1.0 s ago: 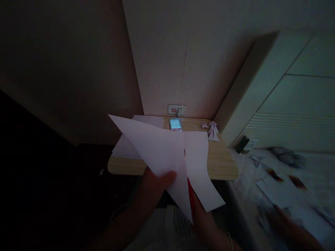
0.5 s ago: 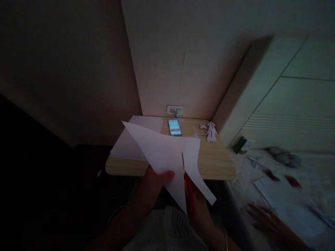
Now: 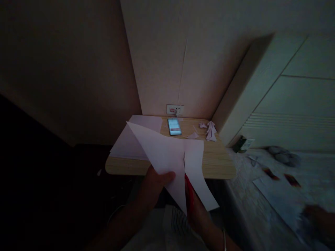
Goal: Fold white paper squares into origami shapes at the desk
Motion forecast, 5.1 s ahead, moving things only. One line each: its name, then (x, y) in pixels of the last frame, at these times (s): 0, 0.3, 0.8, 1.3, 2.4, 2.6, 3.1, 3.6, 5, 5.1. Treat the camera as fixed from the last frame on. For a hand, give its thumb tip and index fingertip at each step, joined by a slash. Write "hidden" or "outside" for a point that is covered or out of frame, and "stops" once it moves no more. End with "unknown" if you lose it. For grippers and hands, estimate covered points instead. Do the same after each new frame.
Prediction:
red-handled scissors: (187, 179) (188, 180) (190, 180) (191, 181) (189, 182) (189, 182) (189, 179) (189, 180) (190, 170) (190, 169)
white paper offcut strip: (196, 173) (198, 174) (199, 175) (199, 176) (198, 175) (198, 176) (198, 174) (198, 174) (196, 162) (196, 162)

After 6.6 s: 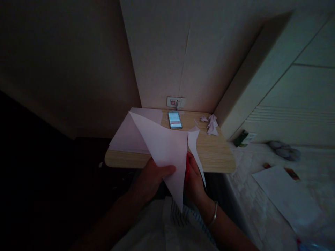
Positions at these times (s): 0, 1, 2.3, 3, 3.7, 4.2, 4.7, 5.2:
white folded paper sheet: (166, 147) (167, 149) (162, 140) (156, 136) (130, 135) (123, 141) (97, 146) (109, 144)
red-handled scissors: (188, 158) (190, 154) (181, 143) (176, 141) (189, 141) (193, 151) (164, 132) (144, 130)
white paper offcut strip: (194, 151) (192, 143) (186, 140) (190, 148) (204, 144) (196, 146) (159, 124) (158, 129)
left hand: (177, 167)/(173, 154) (177, 169)/(174, 155) (172, 155)/(169, 143) (167, 149)/(165, 140) (147, 145)/(143, 141) (140, 148)/(136, 143) (122, 152)/(117, 148) (127, 153)/(120, 148)
right hand: (186, 159)/(184, 151) (191, 155)/(184, 148) (182, 144)/(176, 139) (175, 139)/(170, 136) (186, 147)/(188, 140) (195, 156)/(194, 150) (167, 137)/(164, 130) (145, 130)/(145, 130)

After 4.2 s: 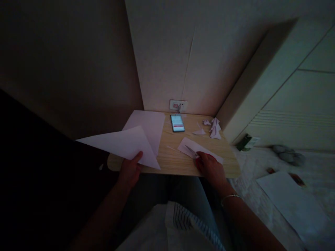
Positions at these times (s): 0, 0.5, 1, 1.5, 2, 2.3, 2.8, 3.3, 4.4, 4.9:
white folded paper sheet: (127, 145) (101, 150) (113, 148) (160, 151) (162, 164) (166, 164) (179, 159) (174, 140) (172, 121) (175, 139)
red-handled scissors: (196, 155) (168, 135) (146, 133) stops
white paper offcut strip: (200, 151) (163, 129) (162, 133) (163, 132) (163, 132) (163, 132) hidden hidden hidden hidden
left hand: (144, 152)/(140, 147) (126, 156)/(121, 151) (131, 157)/(123, 152) (152, 155)/(152, 154) (150, 148)/(157, 149) (150, 152)/(158, 147) (160, 155)/(162, 151) (162, 133)/(164, 130) (158, 114)/(165, 115) (172, 126)/(168, 119)
right hand: (199, 160)/(197, 154) (170, 142)/(168, 134) (148, 134)/(148, 134) (170, 149)/(170, 156) (178, 178)/(174, 168) (179, 178)/(180, 180) (205, 142)/(196, 145) (189, 139)/(186, 136) (185, 126)/(183, 124) (183, 125)/(180, 119)

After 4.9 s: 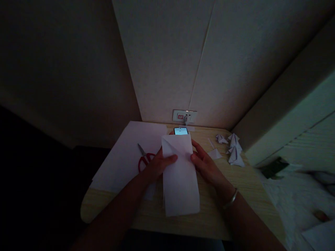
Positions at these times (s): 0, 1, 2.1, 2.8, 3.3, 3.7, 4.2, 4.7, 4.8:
white folded paper sheet: (180, 174) (179, 180) (179, 179) (180, 187) (181, 187) (185, 191) (181, 185) (180, 181) (181, 180)
left hand: (176, 155)/(171, 139) (171, 147)/(168, 140) (169, 146)/(167, 141) (175, 151)/(175, 145) (174, 150)/(176, 145) (177, 151)/(178, 146) (172, 148)/(172, 142) (166, 145)/(166, 140) (166, 146)/(166, 140)
right hand: (192, 156)/(188, 141) (182, 158)/(183, 151) (181, 160)/(182, 153) (191, 150)/(187, 155) (192, 149)/(188, 154) (194, 151)/(192, 156) (187, 152)/(184, 160) (185, 154)/(182, 161) (185, 154)/(183, 161)

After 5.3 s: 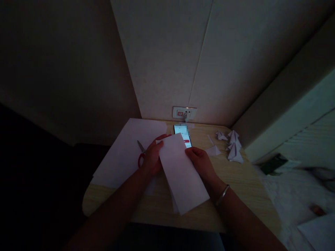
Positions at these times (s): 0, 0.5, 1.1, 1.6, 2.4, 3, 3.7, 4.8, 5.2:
white folded paper sheet: (182, 174) (186, 173) (197, 209) (193, 218) (173, 200) (177, 191) (176, 223) (187, 247) (185, 242)
left hand: (166, 142)/(165, 136) (168, 140)/(170, 134) (183, 172)/(183, 169) (177, 179)/(179, 181) (163, 176)/(161, 175) (161, 175)/(159, 174) (169, 201)/(167, 196) (175, 221)/(175, 218) (176, 218)/(177, 212)
right hand: (186, 150)/(184, 156) (191, 149)/(190, 155) (191, 177)/(192, 183) (191, 185)/(195, 192) (211, 190)/(214, 194) (205, 185)/(213, 191) (222, 213)/(218, 208) (234, 227)/(225, 196) (230, 222)/(225, 190)

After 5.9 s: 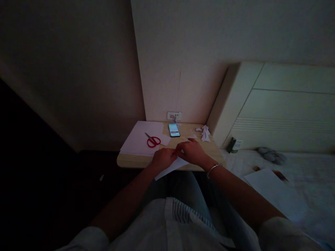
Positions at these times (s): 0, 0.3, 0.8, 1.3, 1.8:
left hand: (176, 154)/(176, 156) (176, 156)/(176, 159) (169, 155)/(169, 159) (166, 156)/(167, 158) (169, 155)/(168, 160)

